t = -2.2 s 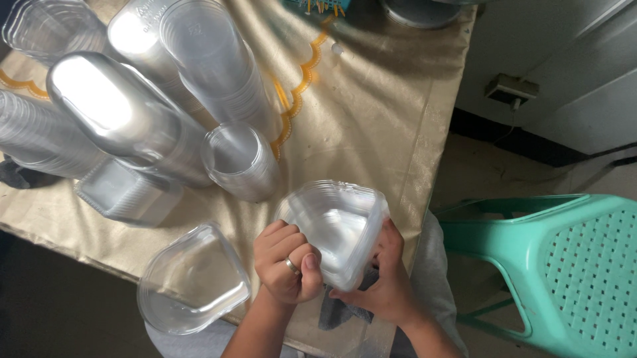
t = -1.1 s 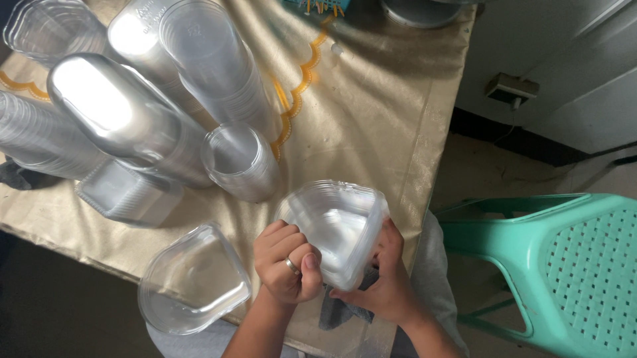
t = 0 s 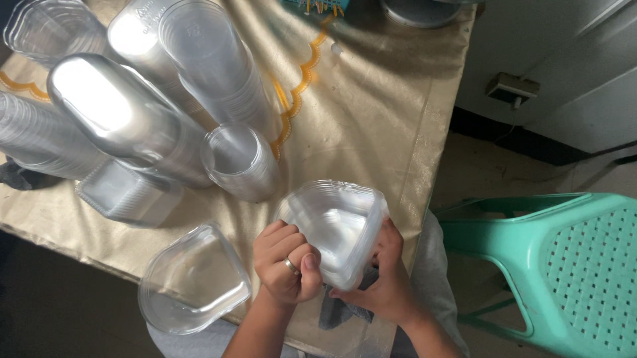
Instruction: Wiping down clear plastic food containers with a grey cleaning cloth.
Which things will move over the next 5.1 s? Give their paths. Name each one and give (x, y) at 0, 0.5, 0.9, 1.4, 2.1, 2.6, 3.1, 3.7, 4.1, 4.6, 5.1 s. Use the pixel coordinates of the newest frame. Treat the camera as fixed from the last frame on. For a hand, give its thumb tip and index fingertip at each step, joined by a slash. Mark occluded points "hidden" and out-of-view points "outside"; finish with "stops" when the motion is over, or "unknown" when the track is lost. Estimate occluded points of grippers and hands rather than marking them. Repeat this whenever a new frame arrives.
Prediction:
stack of clear D-shaped plastic containers: (337, 233) (338, 231) (338, 230) (335, 225) (353, 207) (361, 207) (361, 207) (357, 202) (342, 155) (319, 163) (319, 163)
grey cleaning cloth: (342, 309) (342, 309) (342, 309) (342, 309) (393, 289) (397, 290) (400, 286) (388, 287) (384, 291) (378, 294) (294, 312)
left hand: (314, 251)/(309, 262) (317, 253)/(310, 262) (318, 251)/(312, 260) (323, 252)/(315, 258) (371, 247)/(356, 250) (313, 270)/(319, 268) (202, 344)/(207, 345) (356, 247)/(359, 236) (354, 198)/(354, 194) (315, 241)/(307, 212) outside/(153, 349)
right hand: (333, 294)/(383, 215) (333, 292)/(382, 213) (334, 293)/(382, 214) (333, 285)/(385, 206) (385, 265)/(423, 218) (388, 265)/(425, 226) (394, 257)/(417, 250) (363, 296)/(397, 251) (369, 294)/(393, 250) (374, 291)/(386, 256) (339, 257)/(333, 247)

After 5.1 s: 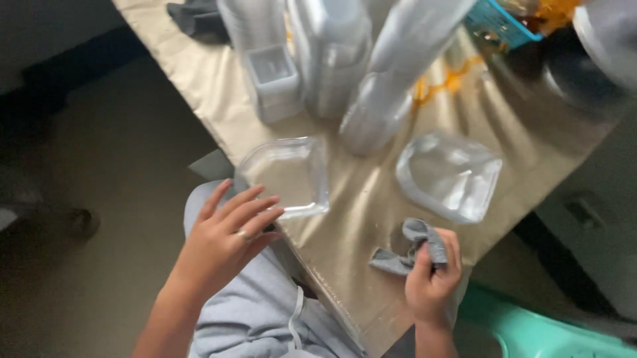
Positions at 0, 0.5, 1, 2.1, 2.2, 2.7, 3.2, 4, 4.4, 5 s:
grey cleaning cloth: (413, 249) (390, 231) (385, 236) (398, 234) (397, 234) (397, 232) (398, 233) (435, 230) (434, 236) (434, 237)
single clear D-shaped plastic container: (285, 178) (290, 182) (286, 177) (283, 171) (283, 171) (282, 168) (280, 165) (386, 270) (378, 269) (375, 272)
left hand: (268, 228)/(273, 207) (265, 226)/(285, 214) (272, 224)/(275, 216) (279, 218)/(283, 208) (279, 215)/(281, 206) (281, 217)/(276, 212) (285, 214)/(289, 201) (378, 301)/(390, 269) (369, 284)/(373, 238) (359, 271)/(354, 218)
right hand: (424, 244)/(423, 232) (408, 212)/(410, 200) (405, 221)/(406, 203) (408, 219)/(410, 202) (409, 219)/(411, 203) (409, 218)/(413, 201) (411, 220)/(415, 205) (467, 221)/(458, 214) (460, 220)/(452, 213) (459, 220)/(451, 214)

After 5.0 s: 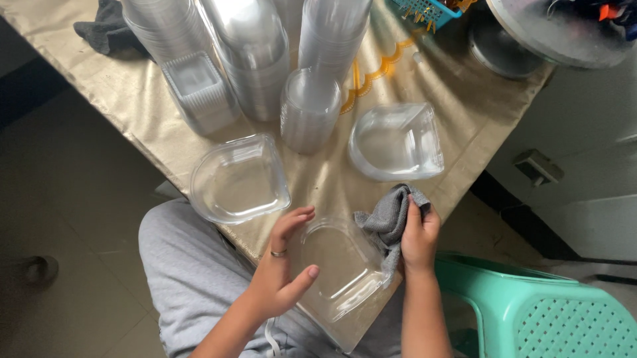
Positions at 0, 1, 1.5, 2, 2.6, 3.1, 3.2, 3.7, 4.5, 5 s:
grey cleaning cloth: (389, 221) (439, 232) (442, 230) (398, 235) (369, 228) (389, 253) (383, 252) (370, 235) (373, 270) (369, 263)
single clear D-shaped plastic container: (338, 266) (363, 252) (379, 236) (377, 237) (375, 237) (373, 239) (371, 238) (374, 243) (383, 251) (382, 251)
left hand: (317, 269)/(304, 217) (350, 300)/(338, 212) (363, 272)/(347, 203) (364, 278)/(342, 199) (363, 276)/(346, 202) (360, 278)/(347, 198) (361, 281)/(347, 198) (361, 275)/(348, 202) (357, 270)/(358, 208) (358, 272)/(359, 211)
right hand: (413, 201)/(406, 196) (476, 209)/(451, 211) (483, 219)/(467, 202) (396, 271)/(400, 233) (335, 256)/(370, 230) (345, 293)/(369, 271) (346, 279)/(377, 253) (322, 288)/(345, 254) (339, 333)/(339, 280) (326, 308)/(347, 273)

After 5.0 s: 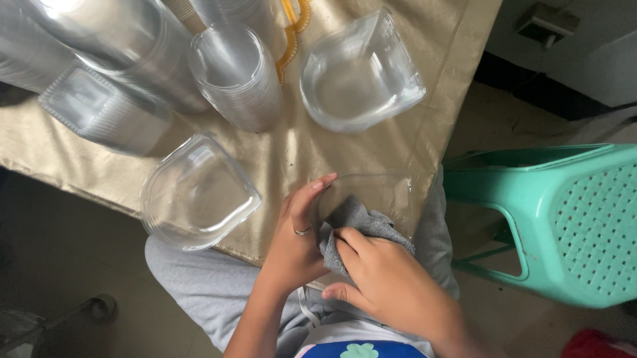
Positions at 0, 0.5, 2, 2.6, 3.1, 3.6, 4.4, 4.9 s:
grey cleaning cloth: (356, 231) (375, 225) (358, 251) (360, 252) (380, 238) (342, 264) (356, 268) (330, 268)
single clear D-shaped plastic container: (364, 216) (363, 216) (354, 226) (351, 228) (357, 208) (328, 226) (309, 218) (307, 221)
left hand: (349, 243)/(320, 185) (358, 255)/(319, 181) (350, 280)/(281, 192) (353, 281)/(282, 195) (356, 288)/(286, 185) (349, 279)/(294, 186) (334, 277)/(276, 176) (324, 293)/(272, 179)
right hand: (324, 298)/(337, 249) (340, 293)/(357, 230) (361, 341)/(340, 263) (353, 313)/(351, 266) (366, 257)/(375, 229) (360, 311)/(338, 253) (404, 267)/(361, 257) (334, 272)/(334, 255)

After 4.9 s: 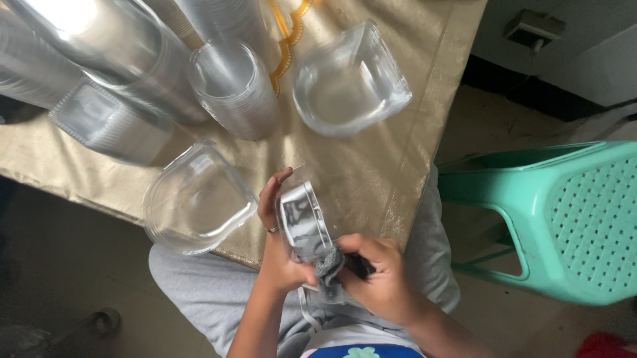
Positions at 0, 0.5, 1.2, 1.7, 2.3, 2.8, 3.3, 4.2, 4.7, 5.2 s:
grey cleaning cloth: (329, 266) (329, 281) (325, 218) (339, 195) (338, 208) (391, 191) (369, 225) (351, 263) (345, 249) (333, 228)
single clear D-shaped plastic container: (306, 221) (296, 231) (305, 241) (306, 232) (299, 239) (307, 238) (335, 239) (307, 226) (292, 228) (319, 234)
left hand: (323, 290)/(271, 181) (287, 270)/(281, 173) (256, 272)/(295, 177) (287, 277)/(295, 176) (259, 275)/(296, 182) (267, 278)/(302, 180) (333, 295)/(315, 188) (308, 277)/(281, 179) (283, 273)/(272, 175) (311, 291)/(303, 185)
right hand: (333, 271)/(333, 253) (330, 295)/(316, 263) (337, 259)/(316, 215) (329, 254)/(322, 206) (330, 235)/(345, 176) (387, 200)/(395, 174) (403, 233)/(374, 199) (350, 287)/(340, 249) (361, 287)/(344, 211) (349, 248)/(328, 201)

